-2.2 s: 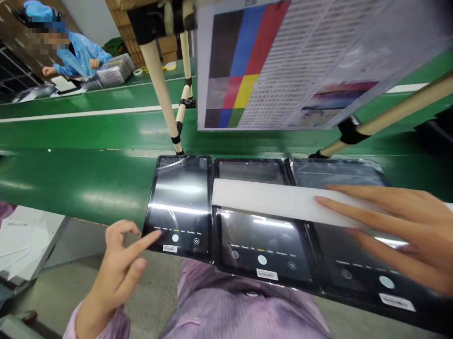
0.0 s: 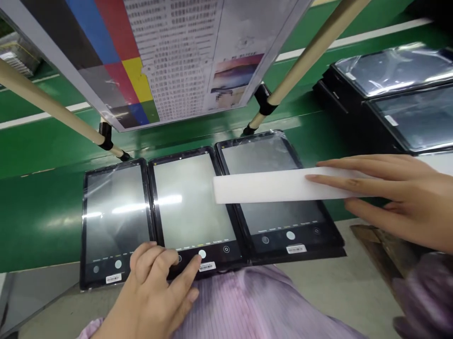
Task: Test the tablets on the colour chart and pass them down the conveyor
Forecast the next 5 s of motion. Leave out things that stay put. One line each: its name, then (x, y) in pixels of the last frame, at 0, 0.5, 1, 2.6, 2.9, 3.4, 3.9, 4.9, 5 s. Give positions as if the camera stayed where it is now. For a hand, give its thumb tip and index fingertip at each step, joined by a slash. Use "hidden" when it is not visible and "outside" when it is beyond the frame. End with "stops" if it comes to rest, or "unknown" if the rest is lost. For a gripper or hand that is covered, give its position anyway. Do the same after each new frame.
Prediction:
white foam strip: (340, 182) (362, 189) (385, 197) (396, 139) (329, 175) (331, 178) stops
black tablet: (117, 222) (117, 222) (117, 222) (117, 222) (117, 222) (117, 222) (117, 222) outside (52, 296)
left hand: (188, 275)/(199, 256) (178, 300)/(189, 285) (259, 305)/(256, 289) (233, 280)/(243, 263) (226, 285)/(233, 260) (146, 295)/(154, 284) (89, 265)/(85, 243) outside outside/(22, 299)

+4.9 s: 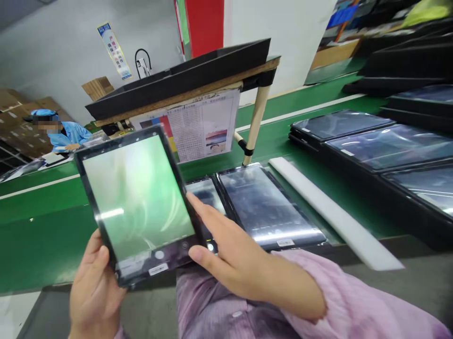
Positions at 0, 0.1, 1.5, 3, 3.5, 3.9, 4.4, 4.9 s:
black tablet: (138, 202) (154, 197) (176, 206) (145, 235) stops
black tablet: (207, 205) (207, 205) hidden (208, 217) (219, 230) (221, 234) (201, 196) (197, 196)
left hand: (109, 244)/(109, 224) (125, 240)/(125, 222) (145, 237)/(139, 217) (146, 282)/(153, 285) (180, 270)/(201, 281) (165, 274)/(175, 250) (159, 250)/(157, 230) (202, 246)/(150, 225)
right hand: (194, 245)/(191, 193) (204, 230)/(203, 185) (224, 200)/(205, 187) (203, 157)/(203, 170) (233, 171)/(234, 175) unknown

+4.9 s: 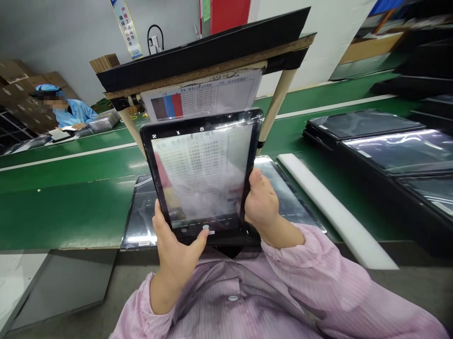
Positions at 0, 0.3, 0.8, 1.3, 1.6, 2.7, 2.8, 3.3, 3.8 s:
black tablet: (202, 179) (201, 177) (197, 182) (201, 203) (208, 203) (214, 201) stops
black tablet: (287, 198) (287, 198) (287, 198) (287, 198) (287, 198) (299, 198) (306, 203) (211, 190) (197, 178)
left hand: (203, 225)/(155, 200) (205, 225)/(154, 202) (165, 223)/(153, 204) (162, 226)/(155, 210) (175, 216)/(169, 202) (203, 225)/(189, 193) (216, 236)/(206, 203) (179, 216)/(169, 198) (201, 223)/(152, 197)
right hand: (254, 165)/(226, 170) (251, 165)/(222, 169) (251, 167)/(220, 165) (255, 176)/(250, 135) (271, 161)/(271, 129) (299, 157)/(295, 151) (310, 156)/(304, 147) (260, 146)/(235, 145) (246, 142)/(228, 163)

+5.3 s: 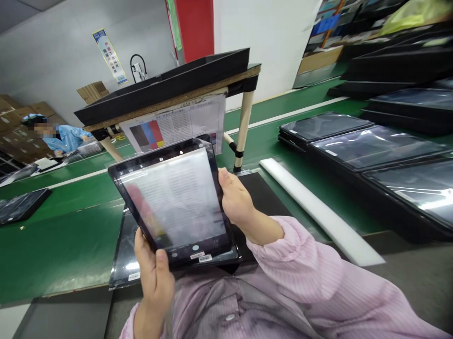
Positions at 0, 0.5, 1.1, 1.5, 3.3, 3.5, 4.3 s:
black tablet: (177, 205) (201, 209) (267, 208) (263, 219) (263, 211) stops
left hand: (160, 247)/(137, 225) (154, 237)/(146, 218) (225, 211)/(219, 199) (218, 217)/(208, 205) (189, 222)/(192, 210) (182, 224)/(183, 210) (142, 239)/(149, 227)
right hand: (221, 166)/(195, 179) (268, 169)/(240, 139) (309, 151)/(267, 152) (297, 157)/(285, 169) (284, 192)/(258, 182) unknown

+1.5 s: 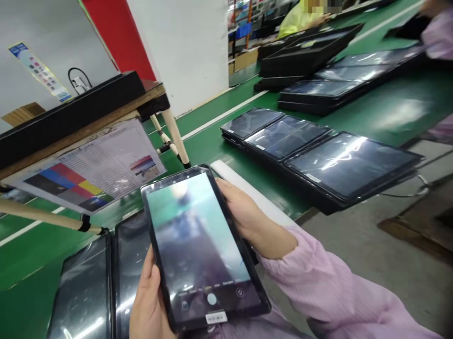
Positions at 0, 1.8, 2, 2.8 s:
black tablet: (200, 247) (208, 229) stops
left hand: (157, 259)/(152, 242) (132, 272)/(137, 252) (122, 279)/(126, 256) (76, 317)/(90, 292)
right hand: (209, 178)/(207, 189) (210, 215)/(191, 205) unknown

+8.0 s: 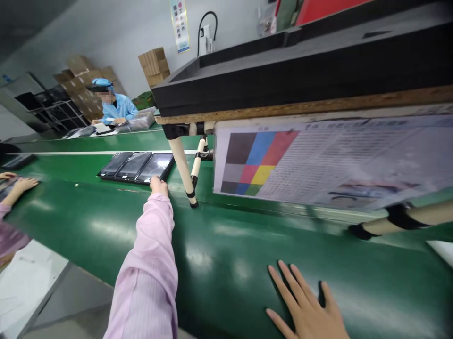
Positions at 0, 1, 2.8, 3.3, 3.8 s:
white foam strip: (443, 252) (443, 252) (367, 305) hidden hidden
black tray of three tablets: (136, 167) (128, 252) (256, 287) stops
left hand: (162, 167)/(163, 170) (108, 279)/(116, 273) outside outside/(174, 314) outside
right hand: (269, 303)/(270, 268) (217, 317)/(207, 289) (328, 316)/(311, 294) unknown

